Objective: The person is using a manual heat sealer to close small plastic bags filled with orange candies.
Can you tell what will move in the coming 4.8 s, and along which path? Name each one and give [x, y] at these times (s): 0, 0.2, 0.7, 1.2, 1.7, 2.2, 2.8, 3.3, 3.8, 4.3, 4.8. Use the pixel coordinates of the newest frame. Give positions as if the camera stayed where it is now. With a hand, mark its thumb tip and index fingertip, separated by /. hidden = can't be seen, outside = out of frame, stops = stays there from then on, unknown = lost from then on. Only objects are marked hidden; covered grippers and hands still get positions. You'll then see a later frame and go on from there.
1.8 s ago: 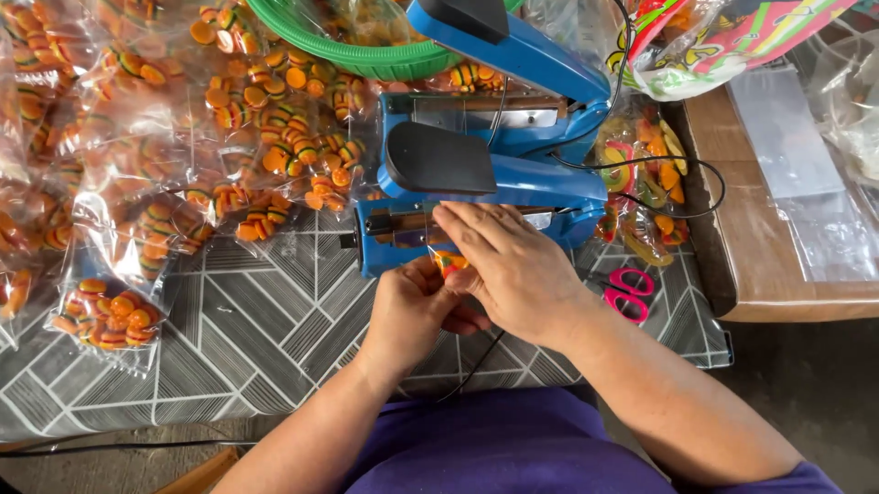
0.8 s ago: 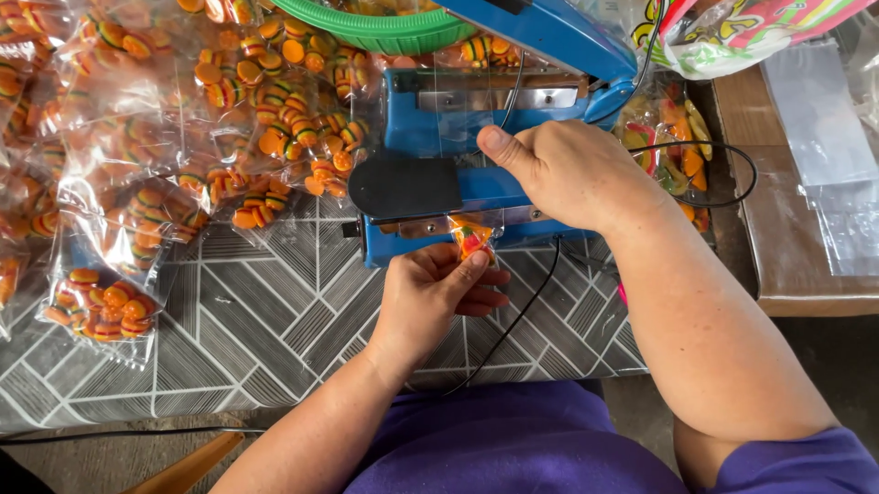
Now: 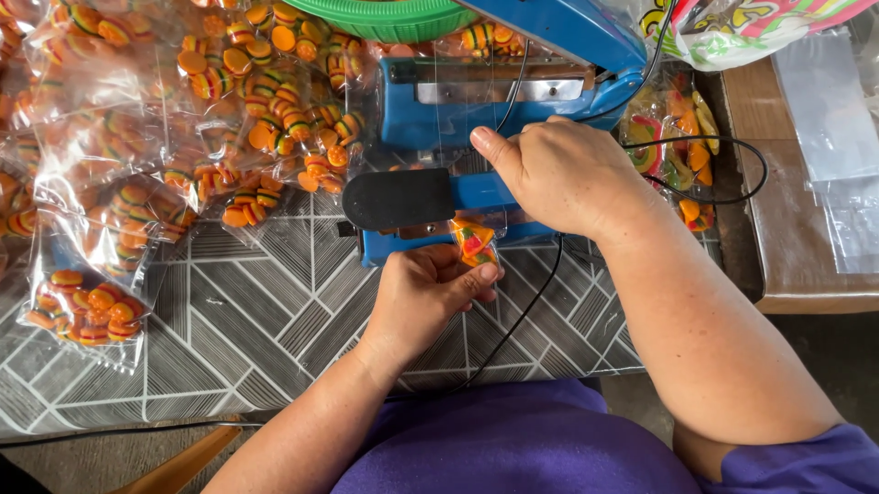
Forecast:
blue heat sealer with black-tipped lever: [481, 198] [481, 198] [479, 197] [480, 197] [507, 173] stops
narrow clear plastic candy bag: [475, 236] [475, 237] [476, 238] [476, 235] [474, 230] [476, 230] [463, 242] [477, 230] [479, 226] [488, 222] [486, 250]
left hand: [497, 260]/[482, 260] [498, 260]/[485, 262] [501, 265]/[485, 261] [488, 247]/[489, 263] [489, 249]/[490, 264] [489, 247]/[490, 261] [488, 249]/[488, 261] [494, 255]/[494, 258] [491, 236]/[492, 244] [498, 240]/[492, 223] [500, 275]/[496, 263]
right hand: [481, 133]/[535, 206] [482, 134]/[536, 208] [481, 135]/[536, 206] [479, 130]/[535, 209] [568, 94]/[542, 144] [544, 250]/[511, 199] [491, 249]/[441, 207] [565, 236]/[533, 219] [534, 261]/[520, 241] [530, 260]/[513, 240] [517, 236]/[508, 241]

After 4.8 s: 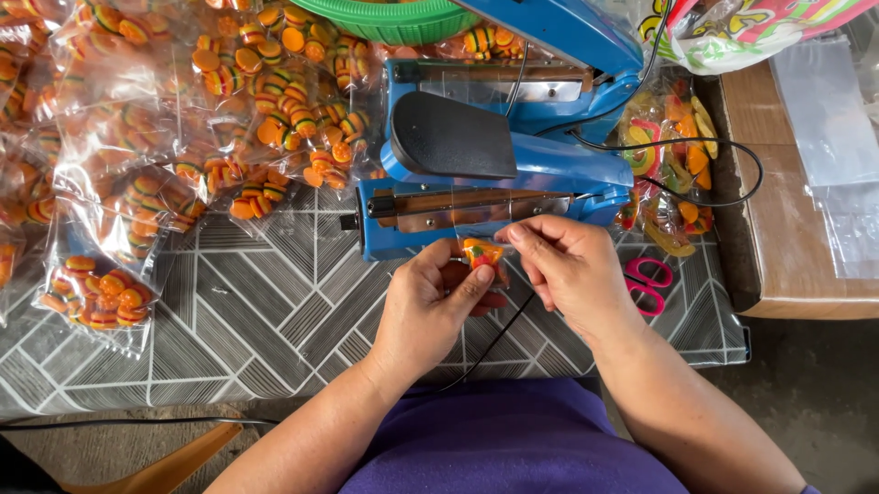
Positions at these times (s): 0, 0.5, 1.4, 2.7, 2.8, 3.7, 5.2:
blue heat sealer with black-tipped lever: [508, 173] [508, 173] [477, 192] [481, 192] [482, 192] [508, 172] [508, 172]
left hand: [495, 266]/[491, 256] [482, 264]/[484, 263] [485, 263]/[485, 253] [483, 261]/[490, 257] [484, 261]/[490, 254] [485, 259]/[491, 254] [490, 254]/[491, 211]
right hand: [513, 230]/[504, 235] [570, 121]/[566, 104] [483, 130]/[545, 184] [489, 130]/[538, 192] [490, 128]/[538, 186] [529, 251]/[506, 186] [554, 239]/[529, 219]

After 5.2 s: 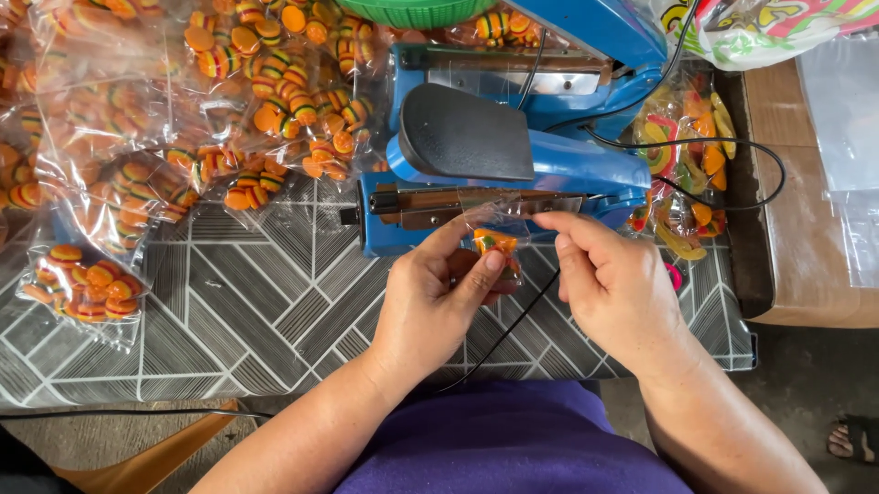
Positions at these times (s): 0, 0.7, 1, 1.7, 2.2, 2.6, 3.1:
narrow clear plastic candy bag: [496, 236] [497, 231] [497, 235] [492, 238] [500, 251] [502, 250] [508, 261]
left hand: [498, 257]/[499, 210] [499, 249]/[506, 211] [501, 253]/[510, 208] [498, 260]/[497, 229] [450, 209]/[471, 228] [458, 177]/[446, 191] [482, 199]/[449, 241]
right hand: [565, 241]/[539, 218] [546, 249]/[525, 236] [539, 241]/[514, 237] [520, 228]/[503, 242] [521, 226]/[491, 241] [519, 225]/[488, 234] [517, 254]/[500, 268]

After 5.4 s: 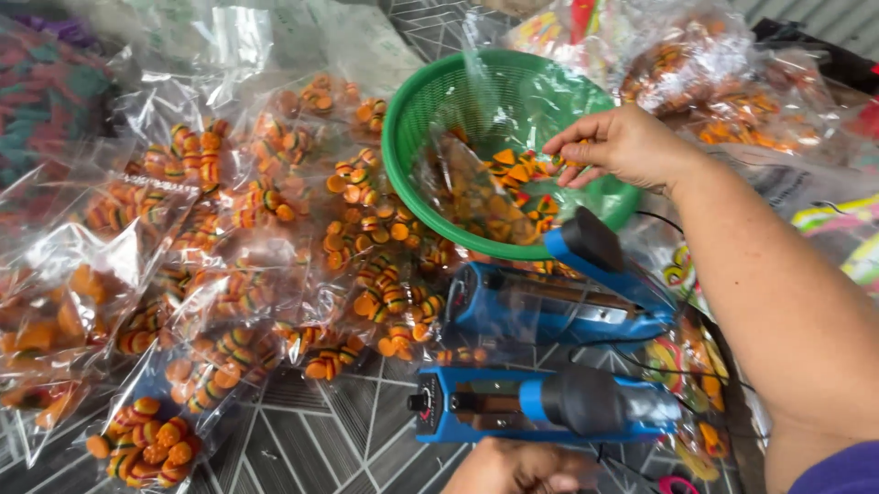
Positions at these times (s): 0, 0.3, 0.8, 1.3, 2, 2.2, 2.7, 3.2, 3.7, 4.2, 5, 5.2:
narrow clear plastic candy bag: [577, 473] [567, 483] [571, 485] [569, 479] [575, 490] [580, 490] [588, 485] [585, 491] [576, 475] [572, 478] outside outside
orange triangular gummy candy: [571, 162] [698, 207] [626, 490] [653, 485] [604, 482] [601, 482] [594, 481] [582, 490] [573, 475] [573, 474] outside outside
orange triangular gummy candy: hidden hidden hidden hidden hidden hidden hidden hidden hidden [658, 170] outside [602, 489]
left hand: [586, 472]/[603, 466] [571, 476]/[572, 485] outside/[592, 451] [570, 478]/[577, 477] outside/[595, 444] outside/[596, 446] outside/[595, 442] outside/[605, 459] [570, 486]/[598, 446] outside/[599, 450] outside/[601, 466] outside/[597, 464]
right hand: [561, 155]/[546, 152] [709, 217]/[710, 174] [685, 483]/[634, 490] [712, 488]/[657, 484] outside/[614, 485] [670, 491]/outside outside/[635, 483] [640, 193]/[633, 176] [523, 185]/[507, 182] [674, 179]/[660, 157] outside outside

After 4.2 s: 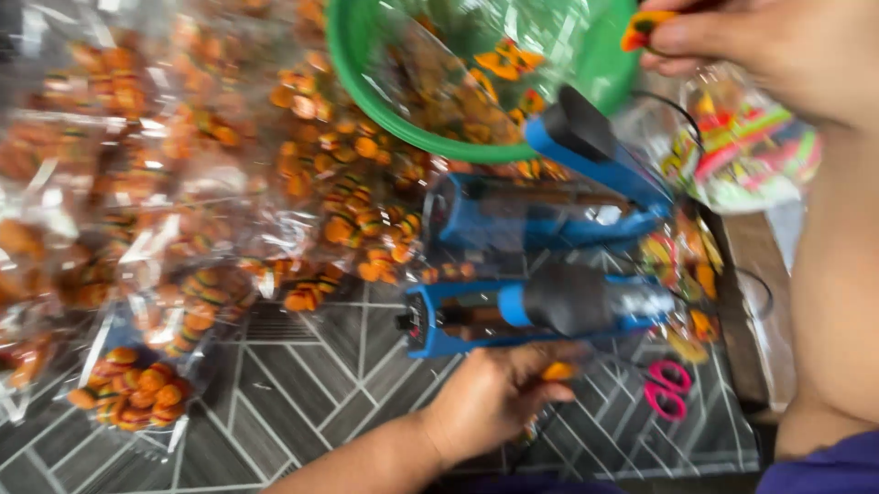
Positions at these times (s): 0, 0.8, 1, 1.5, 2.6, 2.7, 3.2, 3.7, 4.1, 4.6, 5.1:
blue heat sealer with black-tipped lever: [563, 306] [563, 306] [563, 306] [563, 306] [563, 306] [563, 306] [563, 306] [563, 306] [563, 306] [549, 312] [536, 318]
narrow clear plastic candy bag: [555, 375] [568, 393] [573, 389] [592, 415] [592, 436] [587, 430] [534, 385] [519, 371] [529, 377] stops
orange triangular gummy candy: [556, 370] [565, 390] [562, 393] [568, 419] [592, 441] [594, 447] [565, 420] [543, 398] [527, 383] stops
orange triangular gummy candy: [646, 27] [614, 395] [586, 381] [587, 403] [585, 430] [585, 433] [544, 391] [514, 361] [529, 359] stops
left hand: [570, 399]/[582, 346] [573, 407]/[584, 360] [576, 408]/[580, 359] [591, 441]/[586, 407] [574, 429]/[586, 414] [582, 453]/[559, 404] [542, 379]/[525, 352] [517, 397]/[503, 368] [540, 400]/[532, 371] [554, 403]/[531, 364] [543, 402]/[531, 360]
right hand: [664, 36]/[648, 10] [723, 402]/[620, 386] [716, 391]/[639, 380] [643, 397]/[629, 376] [614, 406]/[600, 409] [617, 387]/[601, 388] [532, 429]/[537, 365] [494, 402]/[503, 301] [697, 401]/[660, 384] [565, 255]/[611, 329] [545, 261]/[606, 324]

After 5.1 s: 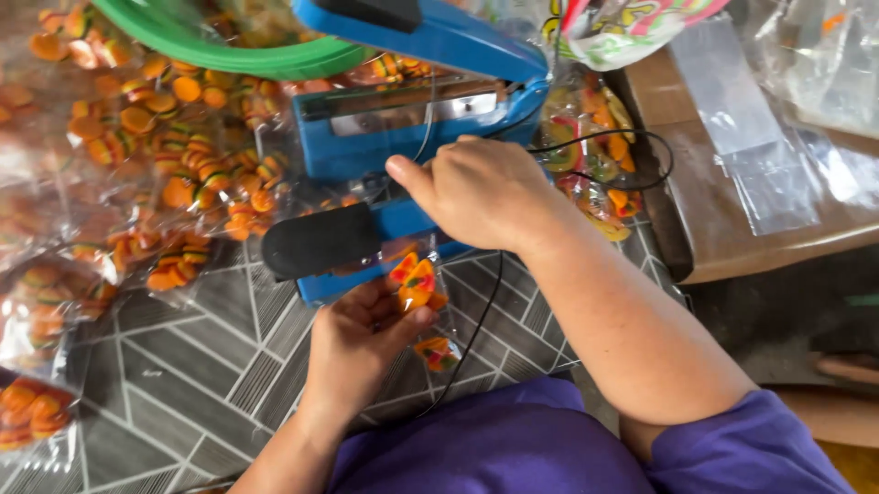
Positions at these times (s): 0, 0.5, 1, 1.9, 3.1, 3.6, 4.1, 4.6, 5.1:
blue heat sealer with black-tipped lever: [405, 228] [403, 229] [404, 229] [402, 228] [411, 230] [428, 202] stops
narrow clear plastic candy bag: [420, 291] [420, 293] [421, 292] [420, 291] [417, 292] [417, 293] [408, 304] [418, 297] [419, 299]
left hand: [430, 312]/[423, 273] [436, 318]/[429, 288] [440, 318]/[433, 289] [439, 319]/[430, 287] [453, 318]/[429, 294] [450, 319]/[433, 296] [440, 316]/[429, 301] [446, 343]/[420, 289] [443, 352]/[375, 269]
right hand: [391, 163]/[472, 216] [399, 165]/[467, 216] [399, 169]/[453, 213] [400, 167]/[445, 210] [403, 157]/[444, 210] [451, 284]/[437, 267] [430, 293]/[387, 230] [489, 274]/[448, 222] [604, 289]/[588, 259]

